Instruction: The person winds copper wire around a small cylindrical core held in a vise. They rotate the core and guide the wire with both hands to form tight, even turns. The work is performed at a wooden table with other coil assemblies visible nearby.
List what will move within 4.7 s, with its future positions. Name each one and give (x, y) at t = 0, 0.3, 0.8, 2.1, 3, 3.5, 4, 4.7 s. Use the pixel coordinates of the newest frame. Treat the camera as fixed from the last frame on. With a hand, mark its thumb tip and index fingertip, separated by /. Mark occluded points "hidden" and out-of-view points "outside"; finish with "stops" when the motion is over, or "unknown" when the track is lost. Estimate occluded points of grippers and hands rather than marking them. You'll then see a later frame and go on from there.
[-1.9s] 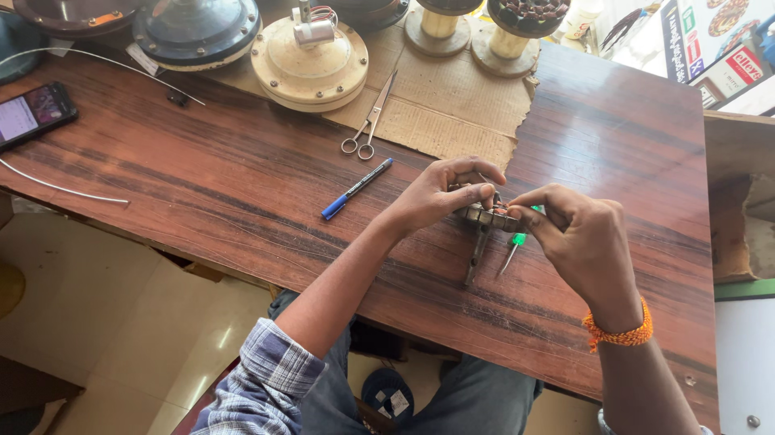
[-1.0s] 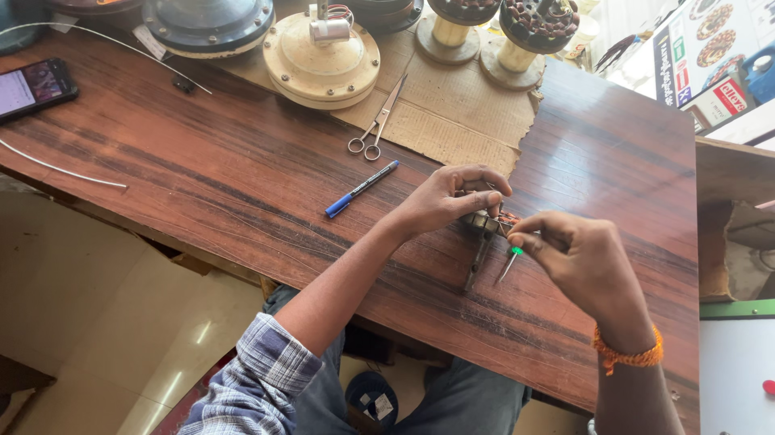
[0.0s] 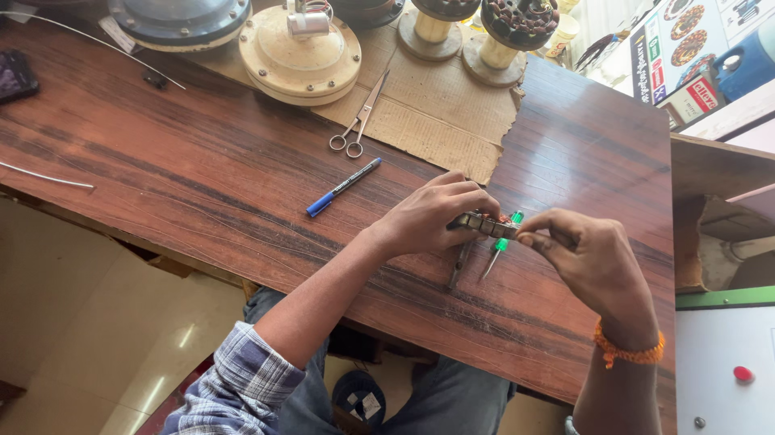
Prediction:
copper-wound stator core with metal shaft: (483, 226) (497, 227) (505, 230) (483, 219) (492, 221) (485, 220) (485, 219) (499, 224)
left hand: (483, 240)/(498, 213) (482, 239)/(501, 210) (486, 235)/(507, 216) (489, 242)/(509, 147) (497, 206)/(516, 155) (492, 184)/(513, 188) (488, 175)/(512, 189) (501, 242)/(508, 212)
right hand: (525, 236)/(520, 227) (521, 210)/(524, 207) (511, 198)/(511, 198) (508, 223)/(509, 214) (527, 211)/(524, 206) (521, 223)/(522, 215) (520, 233)/(520, 228) (513, 280)/(500, 274)

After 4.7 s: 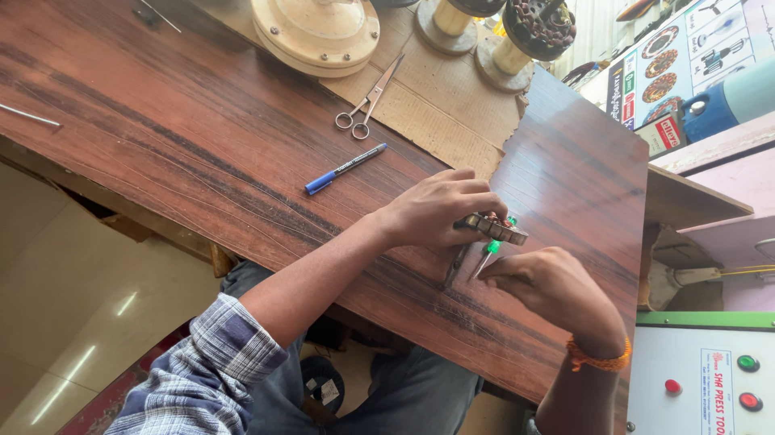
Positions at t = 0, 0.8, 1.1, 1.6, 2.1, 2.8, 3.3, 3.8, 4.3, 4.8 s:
left hand: (490, 245)/(501, 217) (488, 236)/(501, 217) (481, 234)/(494, 218) (471, 240)/(480, 210) (484, 255)/(511, 151) (479, 247)/(510, 155) (479, 243)/(513, 201) (486, 243)/(499, 216) (492, 241)/(503, 216) (488, 250)/(507, 214)
right hand: (495, 283)/(483, 275) (511, 206)/(510, 204) (510, 199)/(509, 198) (506, 201)/(513, 202) (516, 221)/(517, 212) (521, 236)/(519, 225) (485, 261)/(479, 252) (520, 264)/(510, 249) (524, 213)/(523, 210) (515, 197)/(514, 197)

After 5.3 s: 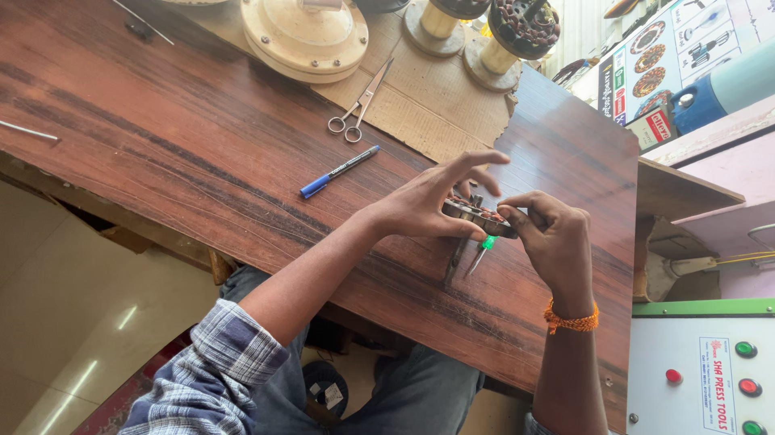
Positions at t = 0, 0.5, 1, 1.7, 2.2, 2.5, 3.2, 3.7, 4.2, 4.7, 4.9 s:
copper-wound stator core with metal shaft: (475, 217) (471, 219) (478, 220) (494, 228) (498, 229) (490, 227) (477, 221) stops
left hand: (483, 244)/(502, 157) (480, 244)/(504, 161) (475, 239)/(500, 197) (487, 238)/(495, 211) (481, 233)/(497, 212) (484, 252)/(505, 215) (487, 248)/(504, 145) (471, 222)/(490, 140) (484, 213)/(511, 160) (492, 207)/(518, 168) (485, 213)/(519, 151)
right hand: (504, 208)/(506, 201) (503, 223)/(501, 215) (482, 256)/(480, 246) (521, 217)/(518, 213) (521, 197)/(515, 195) (511, 188)/(510, 186) (513, 215)/(515, 208) (509, 206)/(510, 202) (514, 221)/(512, 215) (513, 226)/(514, 219) (513, 214)/(513, 207)

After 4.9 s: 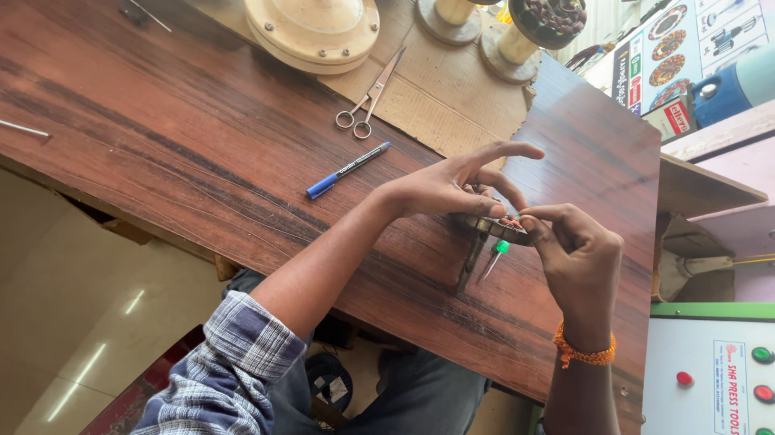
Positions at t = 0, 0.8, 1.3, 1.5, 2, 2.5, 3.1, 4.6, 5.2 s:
left hand: (502, 218)/(538, 151) (499, 214)/(516, 198) (495, 253)/(530, 227) (500, 249)/(511, 225) (499, 252)/(516, 219) (493, 252)/(483, 209) (490, 253)/(522, 158) (503, 205)/(524, 197) (502, 248)/(511, 219)
right hand: (529, 217)/(529, 209) (512, 247)/(513, 239) (516, 285)/(508, 280) (539, 267)/(532, 259) (533, 211)/(533, 207) (522, 207)/(522, 207) (524, 230)/(525, 222) (491, 265)/(491, 255) (551, 253)/(551, 244)

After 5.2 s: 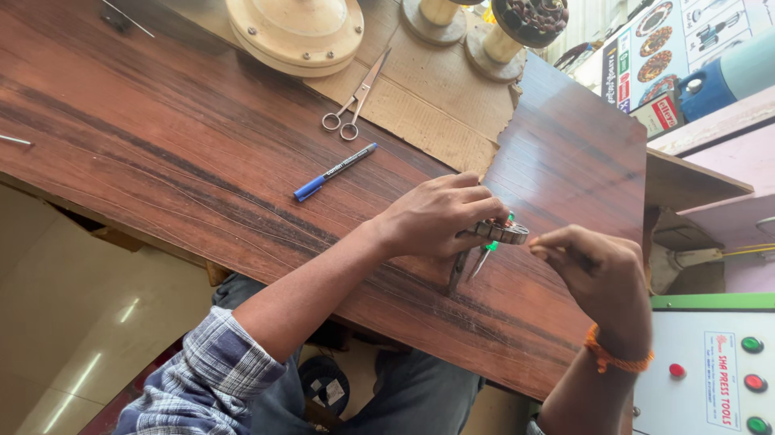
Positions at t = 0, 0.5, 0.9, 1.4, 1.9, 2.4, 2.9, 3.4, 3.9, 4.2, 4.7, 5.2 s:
copper-wound stator core with metal shaft: (492, 231) (496, 232) (490, 226) (487, 223) (479, 220) (477, 219) (485, 223) (490, 228) (502, 231) (511, 232) (496, 234) (481, 223)
left hand: (492, 245)/(500, 216) (491, 243)/(507, 214) (496, 253)/(504, 214) (490, 255)/(507, 195) (489, 250)/(518, 160) (485, 249)/(509, 194) (484, 241)/(501, 209) (491, 239)/(495, 213) (497, 238)/(508, 213) (487, 237)/(508, 217) (486, 258)/(519, 218) (479, 252)/(505, 163)
right hand: (540, 249)/(540, 240) (520, 205)/(520, 203) (516, 196)/(521, 195) (517, 211)/(520, 206) (510, 228)/(510, 219) (494, 240)/(494, 229) (488, 266)/(487, 258) (504, 257)/(503, 246) (541, 211)/(539, 207) (519, 201)/(515, 197) (506, 183)/(506, 185) (513, 188)/(516, 187)

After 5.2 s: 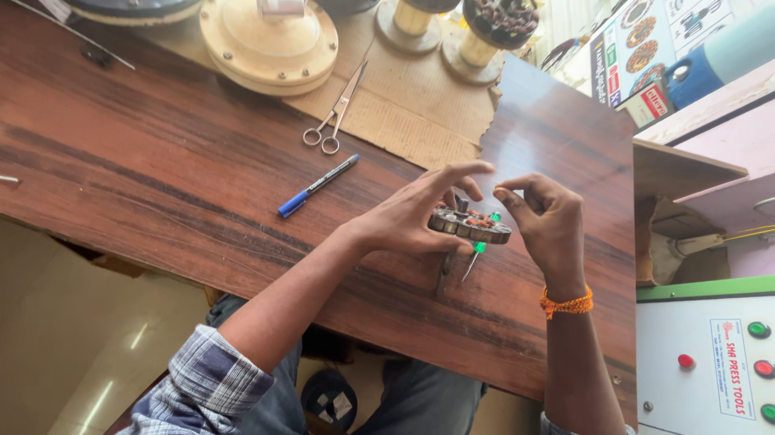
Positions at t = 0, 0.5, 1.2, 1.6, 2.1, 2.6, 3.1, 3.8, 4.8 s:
copper-wound stator core with metal shaft: (467, 226) (465, 230) (463, 227) (476, 226) (478, 237) (489, 236) (476, 235) (465, 227) (466, 227)
left hand: (469, 255)/(487, 165) (470, 214)/(483, 192) (467, 219)/(479, 213) (466, 245)/(494, 210) (461, 243)/(486, 220) (459, 240)/(483, 219) (454, 256)/(495, 215) (472, 211)/(482, 148) (476, 212)/(487, 193)
right hand: (500, 189)/(503, 187) (507, 199)/(509, 194) (486, 256)/(484, 244) (469, 283)/(464, 283) (504, 239)/(506, 232) (492, 203)/(492, 205) (489, 199)/(485, 199) (493, 218)/(490, 211) (494, 234)/(496, 226)

